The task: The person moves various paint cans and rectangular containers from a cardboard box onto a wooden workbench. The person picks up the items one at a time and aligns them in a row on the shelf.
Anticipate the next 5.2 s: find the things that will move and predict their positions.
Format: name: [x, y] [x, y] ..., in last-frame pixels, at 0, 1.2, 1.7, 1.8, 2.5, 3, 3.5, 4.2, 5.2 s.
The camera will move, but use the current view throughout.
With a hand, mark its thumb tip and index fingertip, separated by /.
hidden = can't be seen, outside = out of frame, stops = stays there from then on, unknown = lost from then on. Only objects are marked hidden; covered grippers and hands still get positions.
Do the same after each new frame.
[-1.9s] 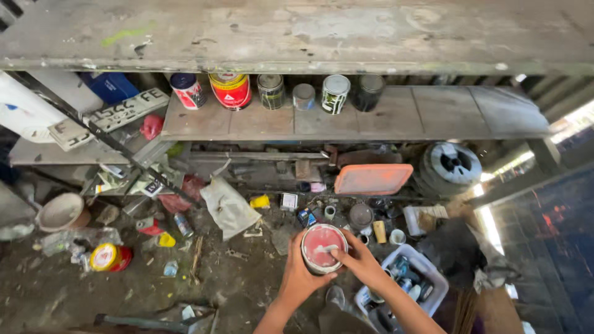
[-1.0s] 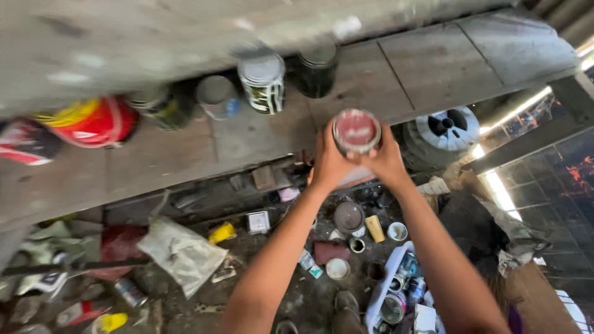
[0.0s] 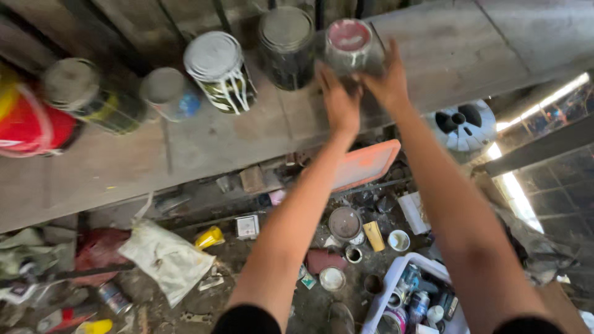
red paint can with blue-grey lid: hidden outside outside outside outside hidden hidden hidden [540, 96]
left hand: [360, 89]/[326, 67] outside outside outside outside outside unknown
right hand: [358, 78]/[392, 41] outside outside outside outside unknown

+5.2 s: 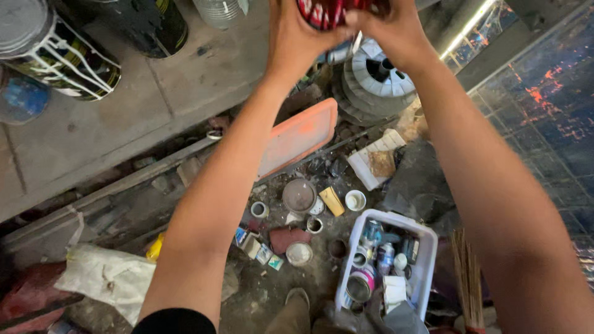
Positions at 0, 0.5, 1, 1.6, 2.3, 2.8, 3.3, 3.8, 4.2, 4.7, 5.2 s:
red paint can with blue-grey lid: [332, 11] outside outside outside stops

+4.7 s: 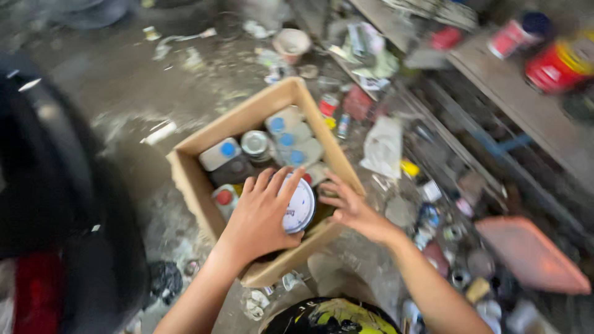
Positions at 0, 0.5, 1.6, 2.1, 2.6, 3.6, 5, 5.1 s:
dark blue paint can with white lid: [293, 204] [496, 292] outside outside outside hidden hidden hidden
can with beige lid: [255, 245] [255, 245] [255, 245] [255, 245] [255, 245] [255, 245] [345, 209] [399, 214]
left hand: [297, 235]/[300, 168] outside/[557, 266] outside outside outside [368, 259]/[363, 248] [355, 245]/[327, 182] [395, 253]/[365, 182]
right hand: [333, 216]/[328, 173] [465, 324]/[504, 260] outside outside outside [428, 234]/[418, 220] [348, 247]/[344, 185] [386, 256]/[390, 192]

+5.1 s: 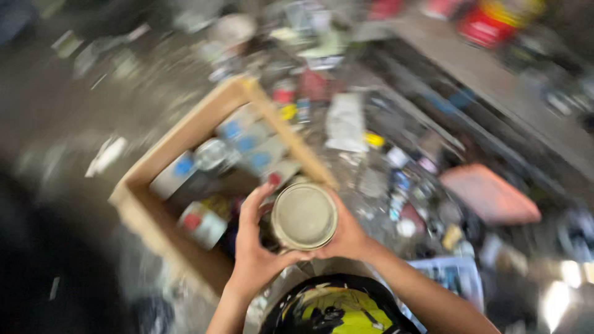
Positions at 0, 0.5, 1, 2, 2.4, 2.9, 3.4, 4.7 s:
can with beige lid: [304, 216] [552, 318] outside outside outside hidden hidden hidden
yellow rectangular tin with red cap: [203, 224] [203, 224] [203, 224] [203, 224] [203, 224] [203, 224] [203, 224] [196, 245]
left hand: [312, 255]/[267, 189] outside/[532, 276] outside outside outside [558, 278]/[563, 268] [392, 258]/[388, 246] [216, 255]/[174, 246]
right hand: [311, 255]/[312, 187] outside/[553, 297] outside outside outside [574, 285]/[577, 275] [413, 234]/[402, 221] [221, 244]/[194, 223]

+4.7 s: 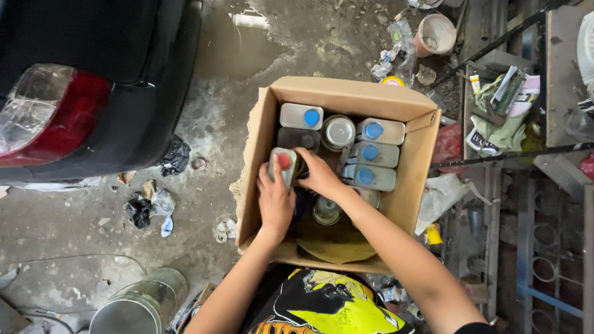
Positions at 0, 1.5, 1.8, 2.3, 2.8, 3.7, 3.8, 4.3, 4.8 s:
yellow rectangular tin with red cap: [283, 168] outside outside outside hidden hidden hidden hidden hidden
tall white rectangular tin with grey top and red cap: [298, 139] hidden hidden hidden hidden [300, 112] [300, 113] [293, 112] [332, 91]
left hand: [290, 190]/[275, 156] outside outside outside outside [291, 127]/[276, 111] [291, 125]/[277, 109] [283, 122]/[270, 104] [332, 128]/[295, 77]
right hand: [295, 183]/[295, 149] outside outside outside outside [312, 133]/[321, 108] [310, 133]/[321, 105] [298, 126]/[310, 102] [331, 106]/[359, 83]

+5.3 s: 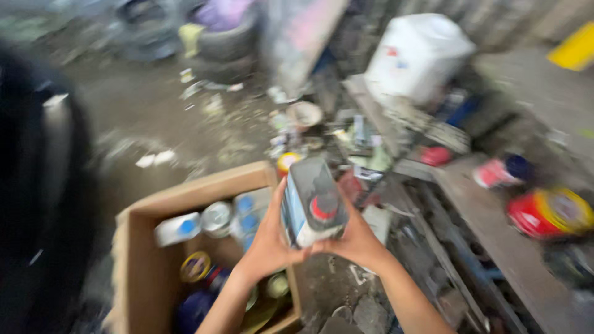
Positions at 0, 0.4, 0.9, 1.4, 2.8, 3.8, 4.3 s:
yellow rectangular tin with red cap: [574, 48] [574, 48] [574, 48] [556, 53] [579, 49] hidden hidden
tall white rectangular tin with grey top and red cap: [314, 202] [509, 204] outside outside outside hidden hidden
left hand: [310, 251]/[280, 181] [486, 248]/[491, 191] outside [538, 68]/[552, 33] [533, 66]/[546, 32] [211, 253]/[198, 244] [186, 210]/[185, 194]
right hand: [312, 250]/[326, 182] [486, 236]/[549, 187] outside outside outside [221, 233]/[215, 215] [205, 214]/[189, 195]

